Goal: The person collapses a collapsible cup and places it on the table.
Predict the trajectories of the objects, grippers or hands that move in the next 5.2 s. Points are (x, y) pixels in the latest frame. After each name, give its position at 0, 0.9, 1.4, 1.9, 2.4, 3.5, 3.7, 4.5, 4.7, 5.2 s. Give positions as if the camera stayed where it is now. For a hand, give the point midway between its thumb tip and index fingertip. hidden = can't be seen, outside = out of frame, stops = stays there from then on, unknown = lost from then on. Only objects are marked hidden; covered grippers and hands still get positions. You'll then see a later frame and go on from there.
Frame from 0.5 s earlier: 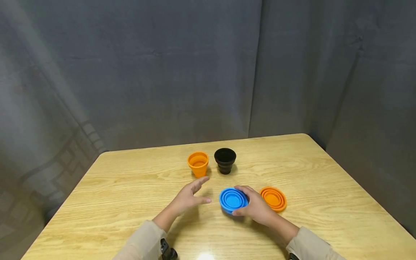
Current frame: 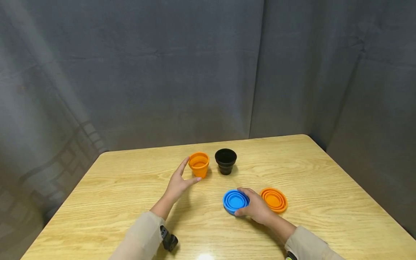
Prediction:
blue collapsible cup: (236, 202) (239, 203) (242, 203) (245, 207) stops
orange collapsible cup: (199, 165) (200, 165) (199, 168) (202, 173) (209, 179) (220, 196) (222, 199) (226, 210) (226, 209) (228, 207)
left hand: (196, 168) (198, 162) (198, 163) (202, 169) (209, 175) (221, 186) (221, 189) (221, 201) stops
right hand: (238, 203) (238, 206) (240, 203) (244, 192) (237, 188) (231, 194) (232, 200) (239, 205) stops

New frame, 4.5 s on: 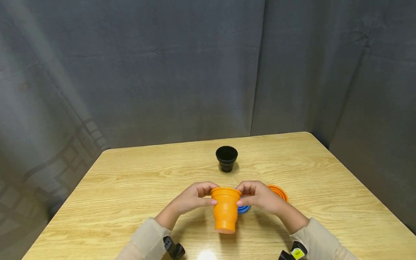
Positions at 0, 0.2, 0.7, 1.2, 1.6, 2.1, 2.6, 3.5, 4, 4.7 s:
orange collapsible cup: (226, 208) (226, 207) (227, 205) (227, 205) (226, 198) (223, 189) (224, 189) (223, 195) (223, 206) (221, 198)
left hand: (221, 199) (221, 197) (223, 197) (222, 198) (221, 195) (220, 184) (219, 187) (217, 194) (218, 205) (218, 199)
right hand: (239, 202) (240, 201) (239, 200) (239, 201) (238, 198) (233, 191) (234, 189) (234, 194) (230, 206) (230, 201)

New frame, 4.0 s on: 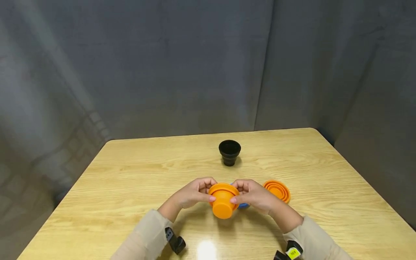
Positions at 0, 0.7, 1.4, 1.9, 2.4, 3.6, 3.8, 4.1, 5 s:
orange collapsible cup: (224, 200) (222, 192) (223, 190) (224, 189) (223, 189) (222, 191) (222, 191) (221, 190) (222, 187)
left hand: (219, 198) (219, 192) (220, 187) (221, 186) (220, 188) (218, 191) (218, 191) (217, 191) (217, 188)
right hand: (231, 200) (231, 195) (230, 192) (231, 188) stops

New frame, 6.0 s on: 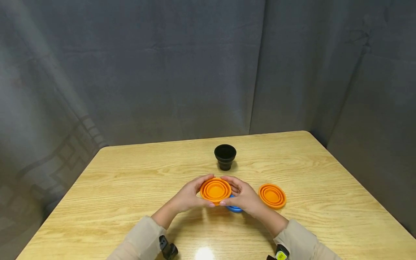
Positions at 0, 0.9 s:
orange collapsible cup: (216, 191) (206, 193)
left hand: (216, 191) (207, 193)
right hand: (222, 190) (237, 172)

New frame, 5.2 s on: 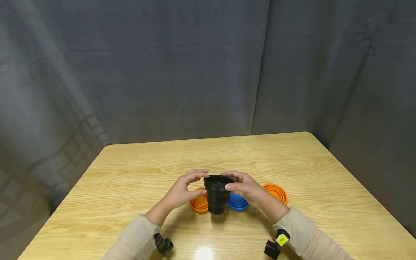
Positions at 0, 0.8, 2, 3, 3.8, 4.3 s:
left hand: (210, 186) (210, 189) (213, 194) (217, 187) (215, 186) (217, 192)
right hand: (225, 182) (226, 185) (232, 195) (229, 192) (230, 187) (234, 192)

